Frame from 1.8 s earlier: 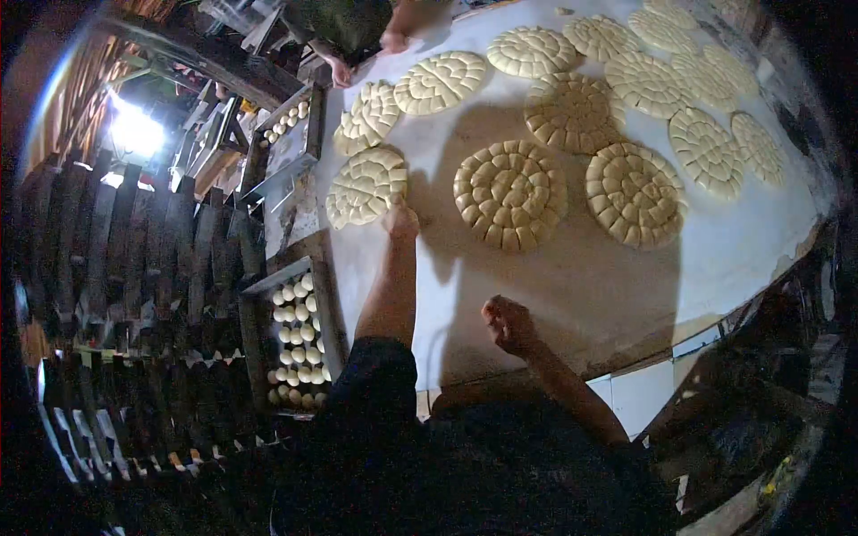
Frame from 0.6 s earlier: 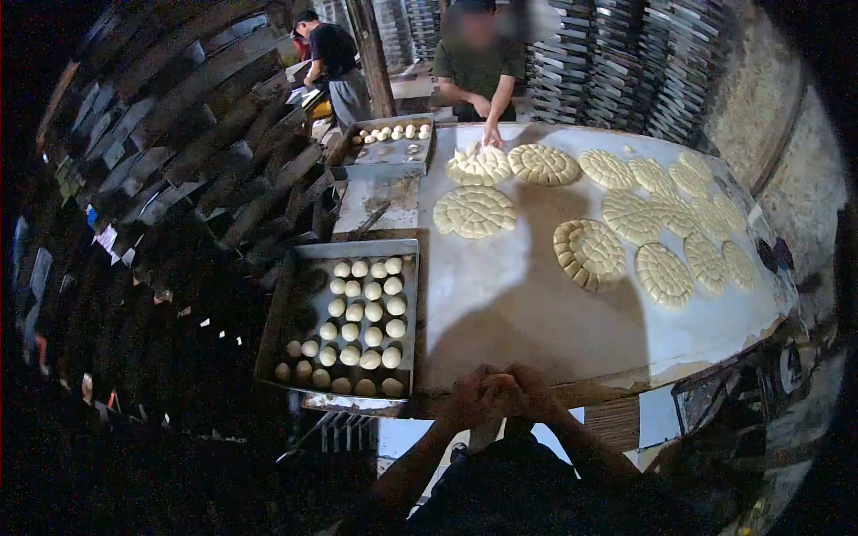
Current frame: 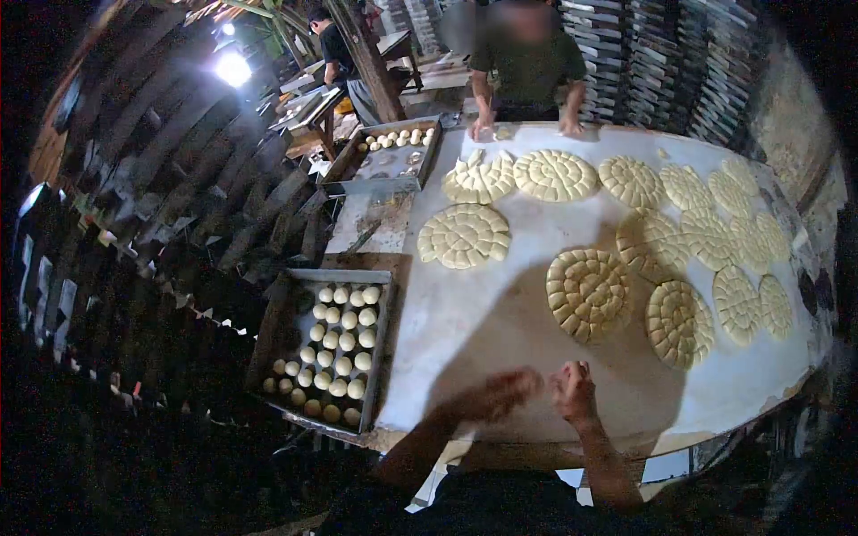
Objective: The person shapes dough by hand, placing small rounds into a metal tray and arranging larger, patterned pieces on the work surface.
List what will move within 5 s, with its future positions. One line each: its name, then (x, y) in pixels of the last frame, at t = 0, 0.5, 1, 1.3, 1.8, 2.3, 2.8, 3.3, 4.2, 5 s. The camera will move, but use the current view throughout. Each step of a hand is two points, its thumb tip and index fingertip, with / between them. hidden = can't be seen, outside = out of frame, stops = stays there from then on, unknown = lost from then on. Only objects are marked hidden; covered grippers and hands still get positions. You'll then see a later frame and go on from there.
small dough ball: (516, 389) (433, 366) (428, 360) (440, 411) (287, 344) stops
small dough ball: (568, 383) (548, 381) (544, 363) (532, 390) (299, 340) stops
small dough ball: hidden hidden hidden hidden hidden hidden (429, 240) (433, 350) (452, 369) (439, 402)
left hand: (521, 379)/(525, 379) (459, 367)/(455, 357) (447, 359)/(445, 350) (447, 412)/(450, 398) (287, 345)/(281, 335) (388, 336)/(387, 319) (428, 238)/(419, 247) (441, 342)/(447, 344) (478, 373)/(473, 363) (459, 401)/(456, 397)
right hand: (550, 373)/(560, 376) (535, 386)/(543, 372) (531, 354)/(534, 349) (515, 387)/(517, 386) (277, 346)/(276, 329) (437, 329)/(444, 326) (576, 380)/(580, 383) (544, 382)/(549, 381) (555, 400)/(563, 395) (555, 398)/(559, 393)

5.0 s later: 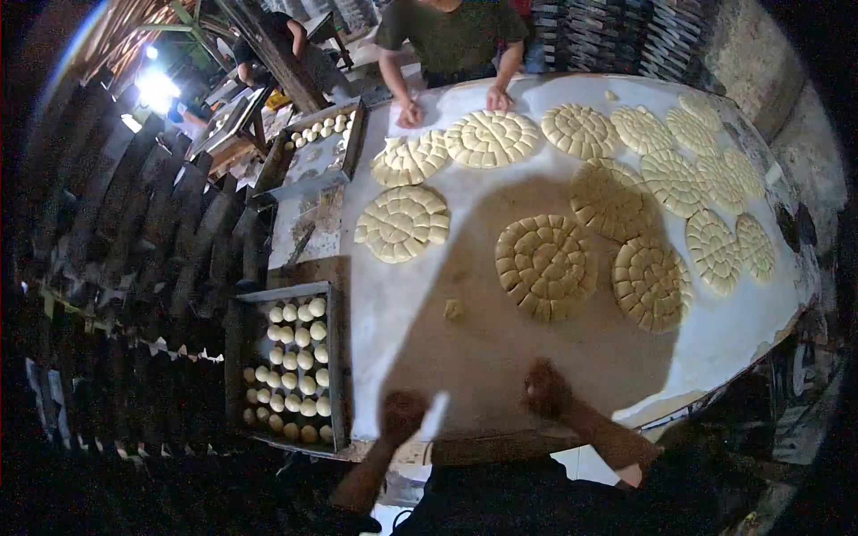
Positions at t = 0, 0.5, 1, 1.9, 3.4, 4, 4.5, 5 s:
small dough ball: (404, 410) (396, 423) (248, 354) hidden (249, 353) stops
small dough ball: (539, 390) (520, 392) (260, 351) hidden (262, 354) stops
small dough ball: hidden hidden hidden (378, 240) (452, 388) (431, 418) (417, 416) (252, 333)
small dough ball: hidden hidden hidden hidden (504, 380) (519, 399) (515, 382) (258, 332)
left hand: (427, 401)/(422, 397) (400, 420)/(400, 405) (247, 354)/(240, 347) (382, 229)/(373, 242) (467, 390)/(457, 383) (443, 411)/(436, 404) (423, 414)/(427, 404) (254, 332)/(247, 320)
right hand: (524, 385)/(527, 379) (502, 389)/(507, 392) (239, 365)/(236, 351) (526, 367)/(532, 366) (489, 392)/(498, 380) (503, 391)/(506, 387) (487, 381)/(489, 379) (235, 345)/(231, 330)

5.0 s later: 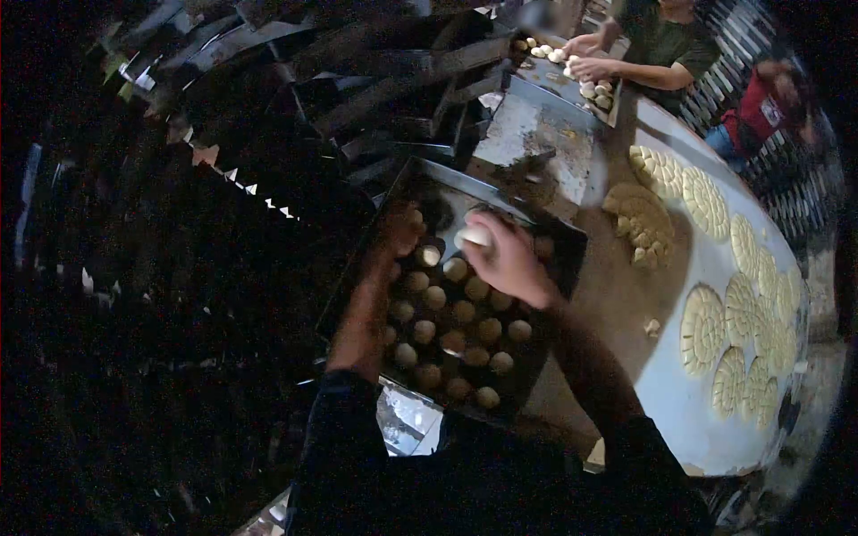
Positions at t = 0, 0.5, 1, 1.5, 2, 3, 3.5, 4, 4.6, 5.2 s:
small dough ball: (473, 237) (436, 226) stops
small dough ball: hidden hidden (612, 245) (584, 363) (550, 372) (556, 360) (551, 359) (408, 220) (429, 197) (429, 197)
small dough ball: hidden hidden hidden (615, 395) (649, 435) (658, 388) (655, 413) (451, 208) stops
left hand: (421, 219)/(416, 198) (619, 297)/(616, 270) (650, 259)/(639, 256) (612, 385)/(613, 382) (599, 397)/(601, 388) (611, 374)/(608, 364) (549, 353)/(551, 340) (382, 209)/(373, 199) (380, 322)/(379, 323) (391, 300)/(387, 297)
right hand: (468, 249)/(472, 222) (627, 336)/(631, 334) (674, 396)/(674, 398) (631, 408)/(629, 396) (654, 431)/(663, 427) (668, 377)/(671, 376) (653, 398)/(649, 401) (445, 214)/(445, 196) (661, 345)/(664, 348) (631, 384)/(633, 386)

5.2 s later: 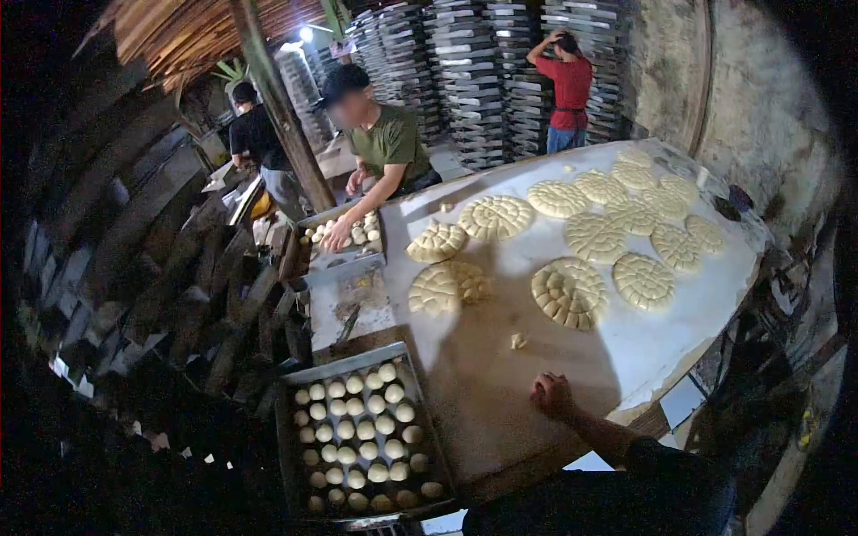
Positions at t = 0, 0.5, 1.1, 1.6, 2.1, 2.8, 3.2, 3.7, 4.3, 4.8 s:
metal baking tray with dark round stains: hidden outside (349, 436) (347, 430) (345, 431) stops
small dough ball: hidden hidden hidden hidden hidden hidden hidden (447, 300) (453, 354) (506, 422)
small dough ball: hidden hidden hidden hidden hidden hidden hidden hidden (468, 354) (556, 401)
left hand: (319, 471)/(318, 472) outside outside outside unknown
right hand: (536, 388)/(540, 387) (537, 369)/(539, 367) (540, 372)/(544, 371) (568, 403)/(573, 403) unknown

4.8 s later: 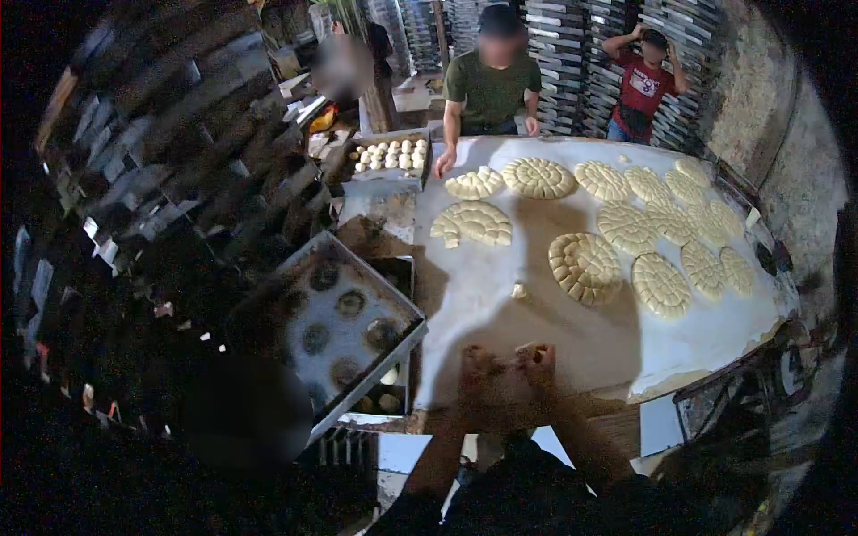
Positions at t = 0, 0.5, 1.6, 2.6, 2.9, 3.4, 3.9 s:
small dough ball: (480, 360) (472, 344) (478, 335) (304, 414) (304, 421) stops
small dough ball: (534, 358) (595, 358) (545, 337) (329, 394) stops
small dough ball: hidden hidden hidden hidden hidden (462, 226) (447, 304)
left hand: (487, 360)/(484, 354) (501, 338)/(494, 331) (493, 327)/(492, 323) (303, 408)/(291, 382) (461, 322)/(450, 306) (474, 219)/(460, 224) (469, 304)/(452, 298)
right hand: (550, 342)/(531, 344) (586, 351)/(593, 346) (543, 316)/(546, 314) (329, 390)/(326, 374) (512, 336)/(518, 333) (599, 337)/(602, 339) (587, 322)/(590, 326)

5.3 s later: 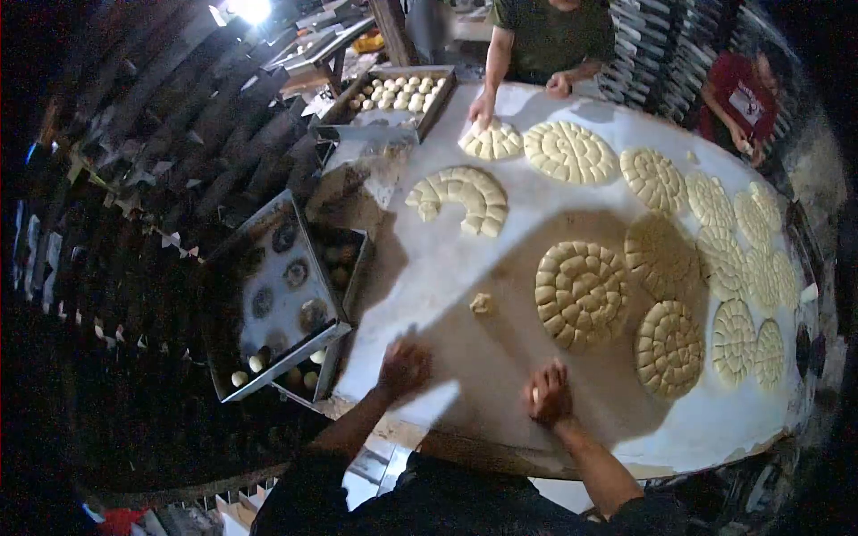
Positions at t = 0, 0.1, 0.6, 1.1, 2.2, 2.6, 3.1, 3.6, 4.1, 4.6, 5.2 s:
small dough ball: (405, 366) (438, 354) (423, 341) (288, 356) (293, 342) (293, 342) (293, 342) (293, 342) (293, 342) (293, 342) hidden
small dough ball: (539, 394) (516, 379) (519, 364) hidden (273, 354) stops
small dough ball: hidden hidden hidden hidden (474, 210) (432, 264) (409, 389) (419, 354) (427, 339) (416, 331) (301, 324)
small dough ball: hidden hidden hidden hidden hidden hidden (443, 410) (540, 390) (516, 366) (513, 355) (332, 348)
left hand: (433, 370)/(428, 361) (460, 357)/(456, 350) (440, 340)/(438, 333) (284, 373)/(276, 349) (484, 202)/(462, 205) (435, 260)/(422, 251) (428, 400)/(427, 390) (453, 366)/(446, 347) (446, 342)/(443, 334) (430, 323)/(427, 314) (304, 327)/(297, 301)
right hand: (522, 392)/(526, 386) (507, 374)/(513, 367) (504, 350)/(510, 348) (405, 375)/(409, 374) (554, 384)/(561, 385) (561, 377)/(565, 381) (454, 399)/(462, 390) (518, 391)/(539, 380) (504, 370)/(511, 358) (507, 341)/(512, 336) (323, 350)/(329, 330)

